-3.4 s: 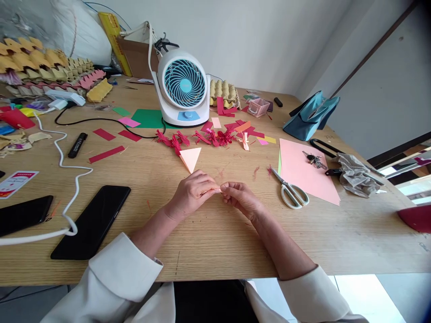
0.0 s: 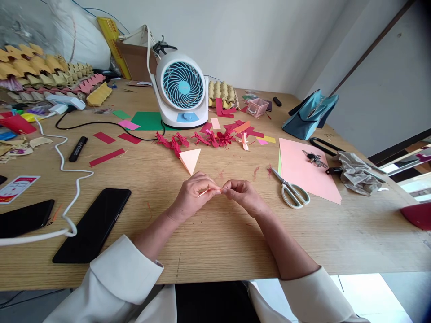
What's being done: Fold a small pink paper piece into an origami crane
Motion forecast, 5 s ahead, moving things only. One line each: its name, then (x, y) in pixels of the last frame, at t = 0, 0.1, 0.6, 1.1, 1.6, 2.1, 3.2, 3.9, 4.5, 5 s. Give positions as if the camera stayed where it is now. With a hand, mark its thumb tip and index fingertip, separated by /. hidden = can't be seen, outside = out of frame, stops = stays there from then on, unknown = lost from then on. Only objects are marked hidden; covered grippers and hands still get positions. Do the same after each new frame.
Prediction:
left hand: (221, 191)/(219, 193) (220, 191)/(219, 193) (218, 188)/(216, 192) (219, 187)/(217, 190) (219, 187)/(216, 190) (220, 188)/(218, 192) (220, 186)/(218, 187) (220, 185)/(215, 185) (221, 185)/(215, 189) (214, 180)/(217, 180)
right hand: (221, 189)/(225, 196) (222, 189)/(225, 196) (222, 186)/(226, 193) (223, 188)/(221, 189) (223, 189)/(221, 190) (224, 191)/(221, 192) (216, 191)/(216, 190) (217, 187)/(219, 191) stops

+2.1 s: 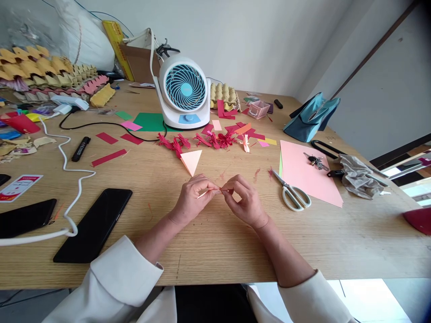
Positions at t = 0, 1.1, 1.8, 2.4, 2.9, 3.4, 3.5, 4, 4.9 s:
small folded pink paper piece: (216, 189) (217, 186) (219, 186) (220, 185) (220, 184) (220, 202) (222, 205) (215, 185) (214, 191)
left hand: (221, 190)/(218, 193) (220, 187)/(219, 189) (221, 186)/(216, 186) (222, 187)/(216, 190) (215, 182)/(218, 181) (222, 200)/(221, 199) (222, 203)/(220, 203) (218, 186)/(213, 187) (221, 191)/(215, 191)
right hand: (225, 193)/(222, 194) (217, 192)/(216, 191) (218, 189)/(220, 192) (221, 186)/(221, 190) (221, 188)/(222, 192) (222, 203)/(221, 207) (222, 206)/(221, 210) (225, 185)/(219, 185) (223, 185)/(222, 186)

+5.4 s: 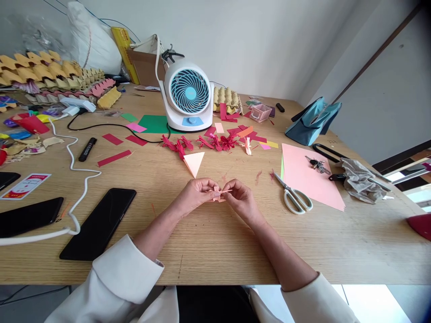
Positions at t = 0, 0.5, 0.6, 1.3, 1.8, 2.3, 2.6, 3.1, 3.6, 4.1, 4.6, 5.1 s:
left hand: (224, 194)/(220, 190) (223, 196)/(218, 198) (224, 196)/(219, 200) (224, 191)/(222, 196) (220, 191)/(225, 190) (223, 194)/(222, 197) stops
right hand: (222, 192)/(225, 192) (224, 193)/(224, 196) (224, 193)/(223, 196) (226, 191)/(222, 193) (224, 190)/(223, 193) (224, 190)/(226, 197) stops

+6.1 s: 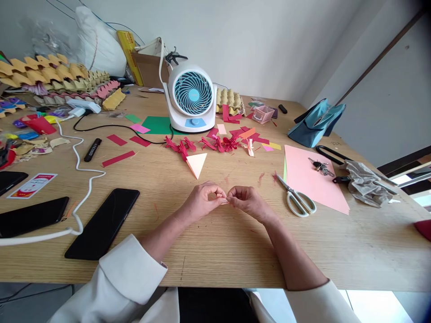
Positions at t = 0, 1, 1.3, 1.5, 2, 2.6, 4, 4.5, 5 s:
small folded pink paper piece: (224, 200) (226, 202) (225, 201) (224, 198) (225, 196) (224, 194) (221, 191) (221, 193) (217, 190)
left hand: (227, 199)/(224, 200) (226, 198)/(223, 201) (225, 197)/(222, 200) (225, 194)/(222, 197) (227, 196)/(226, 198) (227, 195)/(227, 198) (223, 190)/(221, 194) (222, 192)/(222, 195) (221, 188)/(219, 194)
right hand: (225, 199)/(228, 202) (226, 199)/(229, 204) (226, 198)/(227, 203) (225, 197)/(227, 202) (225, 197)/(228, 202) (226, 196)/(229, 202) (228, 191)/(228, 193) (229, 193)/(228, 196) (230, 189)/(229, 188)

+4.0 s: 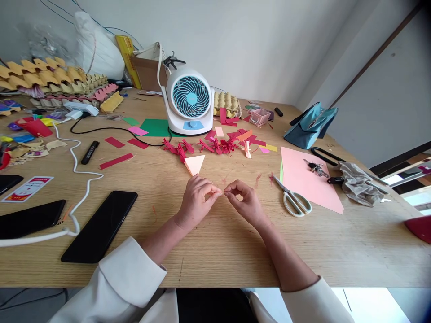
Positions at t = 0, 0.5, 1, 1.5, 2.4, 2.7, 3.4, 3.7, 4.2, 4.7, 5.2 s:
small folded pink paper piece: (219, 192) (219, 194) (215, 191) (218, 190) (219, 192) (225, 185) (225, 185) (224, 190) (220, 194) (218, 196) (216, 198)
left hand: (221, 191)/(219, 195) (220, 193)/(220, 196) (219, 189)/(217, 195) (222, 189)/(221, 186) (221, 186)/(222, 185) (221, 185)/(219, 184) (221, 192)/(220, 185) (221, 192)/(227, 193) (223, 191)/(222, 196) stops
right hand: (226, 192)/(226, 194) (226, 194)/(226, 197) (227, 189)/(226, 189) (217, 196)/(219, 198) (219, 196)/(222, 199) (226, 189)/(229, 194) (226, 188)/(229, 193) (226, 188)/(227, 197) (224, 193)/(223, 192) stops

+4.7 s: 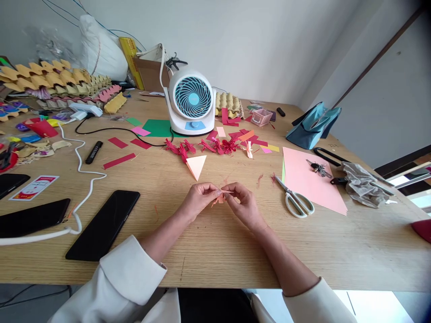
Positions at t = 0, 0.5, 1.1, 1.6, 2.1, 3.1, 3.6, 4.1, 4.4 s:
right hand: (225, 194)/(222, 193) (224, 195)/(221, 192) (224, 194)/(222, 192) (226, 194)/(222, 192) (225, 193)/(226, 194) (226, 192)/(227, 195) (228, 194)/(226, 198) (226, 197)/(228, 203) (226, 197)/(227, 203)

